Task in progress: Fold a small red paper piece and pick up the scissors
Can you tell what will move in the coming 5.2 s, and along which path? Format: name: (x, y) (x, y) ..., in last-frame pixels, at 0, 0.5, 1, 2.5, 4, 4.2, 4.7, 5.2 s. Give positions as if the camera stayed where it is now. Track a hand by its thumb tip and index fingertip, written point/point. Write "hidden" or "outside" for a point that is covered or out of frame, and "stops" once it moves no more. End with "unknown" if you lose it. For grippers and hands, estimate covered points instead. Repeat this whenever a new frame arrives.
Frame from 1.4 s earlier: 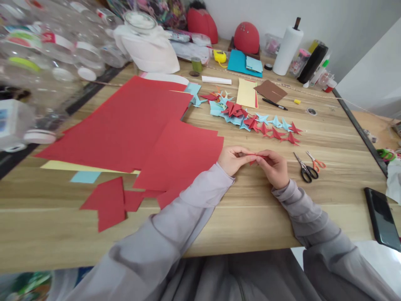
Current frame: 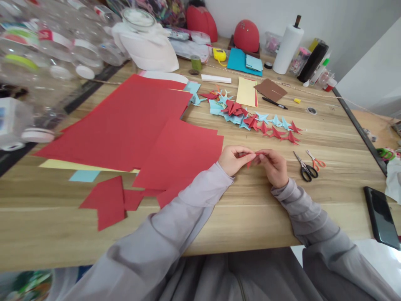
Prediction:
left hand: (259, 156)/(256, 156) (258, 152)/(257, 159) (261, 155)/(258, 158) (252, 155)/(255, 158) stops

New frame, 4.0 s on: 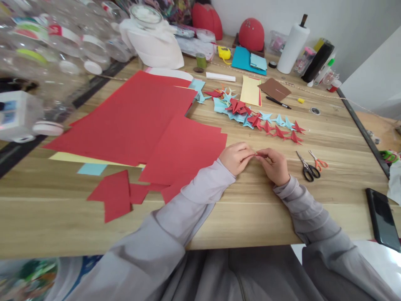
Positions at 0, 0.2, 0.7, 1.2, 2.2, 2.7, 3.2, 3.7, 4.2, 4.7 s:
right hand: (256, 157)/(255, 155) (257, 156)/(255, 156) (258, 156)/(256, 156) (256, 156)/(257, 155) (262, 151)/(258, 154) (260, 153)/(260, 156) (256, 157)/(258, 155) (258, 157)/(259, 158) (260, 154)/(260, 154) (257, 157)/(254, 157)

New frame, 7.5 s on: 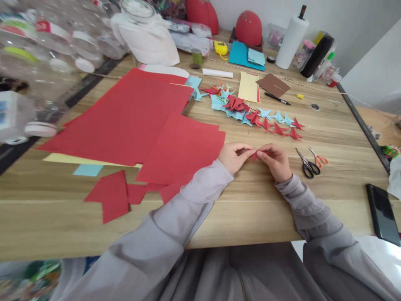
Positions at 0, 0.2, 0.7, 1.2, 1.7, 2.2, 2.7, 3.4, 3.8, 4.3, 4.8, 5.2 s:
left hand: (257, 151)/(254, 152) (254, 143)/(250, 144) (257, 148)/(254, 148) (261, 154)/(255, 150) (258, 150)/(253, 148) (257, 154)/(250, 153) (259, 156)/(252, 154) (261, 159)/(253, 158) (258, 154)/(254, 155) (257, 156)/(256, 153) (259, 158)/(254, 150) (260, 161)/(255, 153)

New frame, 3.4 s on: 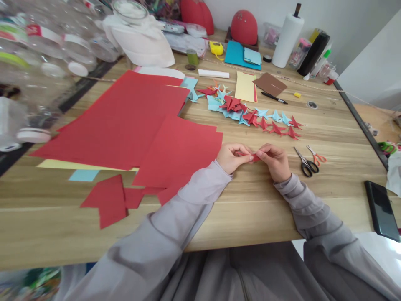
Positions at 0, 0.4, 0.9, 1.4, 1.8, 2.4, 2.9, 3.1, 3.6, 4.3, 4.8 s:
left hand: (259, 159)/(251, 158) (256, 154)/(252, 155) (255, 156)/(254, 153) (257, 158)/(252, 150) (258, 161)/(253, 153) (260, 162)/(253, 156) (260, 161)/(254, 154) (258, 160)/(250, 149) (259, 159)/(254, 150) (260, 159)/(253, 152) (258, 157)/(251, 151)

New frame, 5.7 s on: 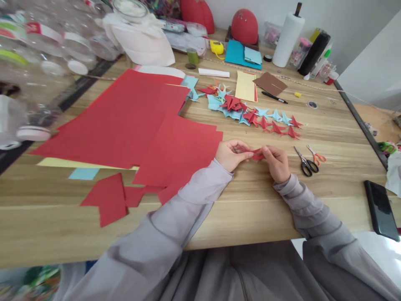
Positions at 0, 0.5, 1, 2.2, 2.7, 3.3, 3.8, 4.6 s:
small folded red paper piece: (257, 154) (253, 152) (253, 151) (248, 146) (251, 148) (252, 150) stops
left hand: (258, 154)/(249, 150) (256, 151)/(246, 148) (256, 151)/(244, 149) (250, 145)/(242, 145) (253, 149)/(247, 149) stops
right hand: (263, 148)/(256, 156) (259, 149)/(259, 157) (267, 144)/(264, 148) (261, 147)/(261, 152) (257, 151)/(258, 150) (253, 157)/(256, 158) (255, 153)/(254, 158) (262, 147)/(257, 158)

